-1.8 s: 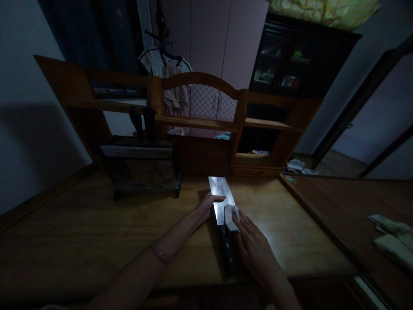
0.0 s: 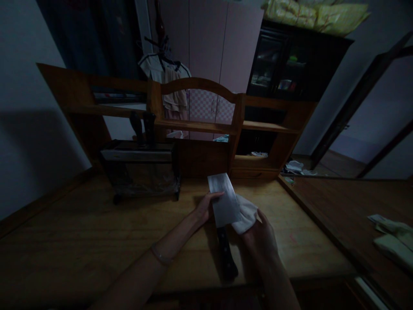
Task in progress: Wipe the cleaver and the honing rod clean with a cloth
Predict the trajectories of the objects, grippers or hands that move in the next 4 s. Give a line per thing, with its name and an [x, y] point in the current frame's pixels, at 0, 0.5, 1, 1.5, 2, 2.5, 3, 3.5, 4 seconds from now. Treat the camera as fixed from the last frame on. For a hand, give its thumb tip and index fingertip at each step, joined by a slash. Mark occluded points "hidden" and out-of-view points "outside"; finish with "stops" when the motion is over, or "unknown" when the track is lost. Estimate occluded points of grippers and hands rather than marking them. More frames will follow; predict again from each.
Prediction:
steel cleaver with black handle: [225, 213] [224, 213] [225, 213] [224, 213] [225, 213] [225, 213] [224, 213] [221, 208] [220, 204]
white cloth: [246, 215] [244, 216] [243, 217] [244, 217] [243, 219] [244, 217] [253, 211] [221, 203] [226, 206]
left hand: [223, 194]/[226, 194] [224, 194]/[226, 195] [224, 194]/[226, 194] [224, 194]/[226, 195] [223, 194]/[226, 195] [224, 194]/[226, 194] [217, 185]/[226, 192] [210, 182]/[226, 192] [211, 183]/[228, 189]
right hand: [257, 207]/[242, 203] [251, 208]/[243, 203] [247, 211]/[242, 205] [249, 213]/[244, 207] [248, 212]/[243, 207] [249, 213]/[244, 207] [268, 213]/[258, 205] [216, 219]/[213, 203] [223, 219]/[225, 200]

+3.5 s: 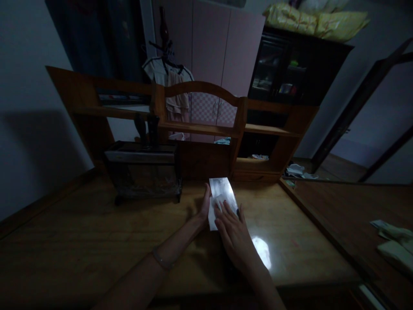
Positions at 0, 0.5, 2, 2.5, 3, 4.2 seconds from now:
steel cleaver with black handle: [223, 211] [221, 206] hidden [225, 208] [224, 212] [212, 233]
white cloth: [223, 206] [227, 209] [224, 220] [228, 234] [218, 239] [210, 270]
right hand: [218, 222]/[215, 206] [225, 222]/[227, 202] [228, 239]/[222, 218] [241, 232]/[229, 224] [226, 254]/[217, 234] [218, 262]/[219, 235]

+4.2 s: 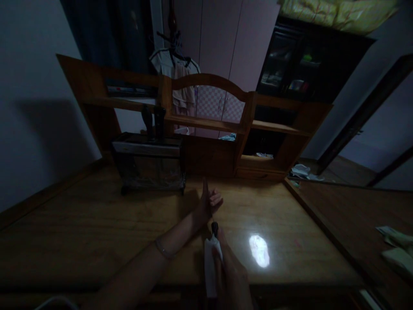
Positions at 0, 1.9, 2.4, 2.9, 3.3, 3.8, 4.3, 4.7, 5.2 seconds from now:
steel cleaver with black handle: [215, 227] [240, 210] [265, 223] [283, 203] [275, 201] [236, 180] [142, 67] [143, 86] [146, 95]
white cloth: [212, 263] [247, 265] [293, 219] [283, 175] [266, 152] [305, 161] [295, 204] stops
left hand: [213, 185]/[216, 193] [223, 177]/[224, 184] unknown
right hand: [219, 256]/[222, 230] [275, 266]/[258, 272] [300, 258]/[290, 228] [288, 196]/[283, 189] [266, 170]/[265, 168] [321, 172]/[308, 166] [304, 220]/[296, 208] [301, 221]/[291, 210] [293, 224]/[292, 207]

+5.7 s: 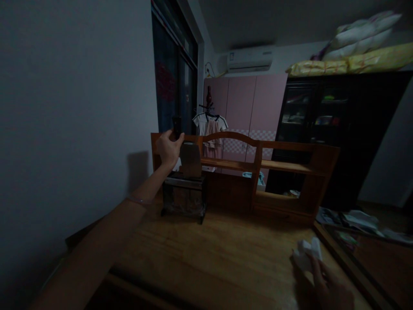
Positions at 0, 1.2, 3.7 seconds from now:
steel cleaver with black handle: [188, 155] [187, 165] hidden
white cloth: [308, 255] [303, 255] [279, 251]
left hand: [183, 134]/[178, 131] [188, 161]/[184, 158] [210, 99]/[202, 80]
right hand: [313, 269]/[309, 258] [310, 266]/[304, 260] [295, 260]/[285, 251]

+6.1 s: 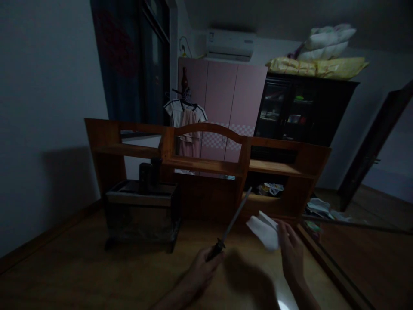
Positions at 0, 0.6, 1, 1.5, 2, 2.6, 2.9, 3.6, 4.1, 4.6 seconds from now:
white cloth: [265, 230] [244, 236] [244, 242] [242, 241] [243, 245] [243, 244] [245, 241] [242, 245] [240, 239] [241, 240]
honing rod with black handle: [229, 228] [231, 229] [239, 238] [229, 231] [243, 243] [242, 243] [242, 241] [247, 247] [242, 242] [243, 243]
left hand: [224, 251]/[219, 256] [224, 252]/[219, 260] [226, 259]/[227, 260] [225, 256]/[222, 259] [233, 272]/[232, 274] [235, 271]/[232, 275] [234, 271]/[230, 276] [236, 274]/[232, 280] [234, 270]/[231, 271] [235, 271]/[230, 274]
right hand: [280, 226]/[276, 220] [254, 231]/[246, 229] [256, 243]/[247, 237] [255, 283]/[246, 232] [239, 256]/[237, 250] [246, 244]/[240, 243] [251, 240]/[247, 254] [248, 242]/[243, 255] [243, 247]/[240, 237] [243, 250]/[245, 234]

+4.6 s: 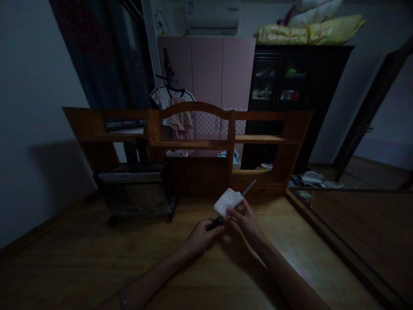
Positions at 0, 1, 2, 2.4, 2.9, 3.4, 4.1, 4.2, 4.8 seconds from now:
left hand: [224, 226]/[222, 231] [221, 223]/[222, 226] [224, 227]/[223, 233] [224, 227]/[222, 234] [224, 228]/[222, 232] [223, 227]/[222, 233] [223, 227]/[219, 235] [223, 227]/[219, 235] [217, 218]/[218, 239]
right hand: [230, 209]/[233, 198] [229, 209]/[229, 207] [227, 214]/[226, 214] [227, 213]/[227, 214] [230, 212]/[230, 206] [231, 209]/[230, 207] [230, 208]/[229, 208] [230, 208]/[229, 208] [228, 210]/[227, 210]

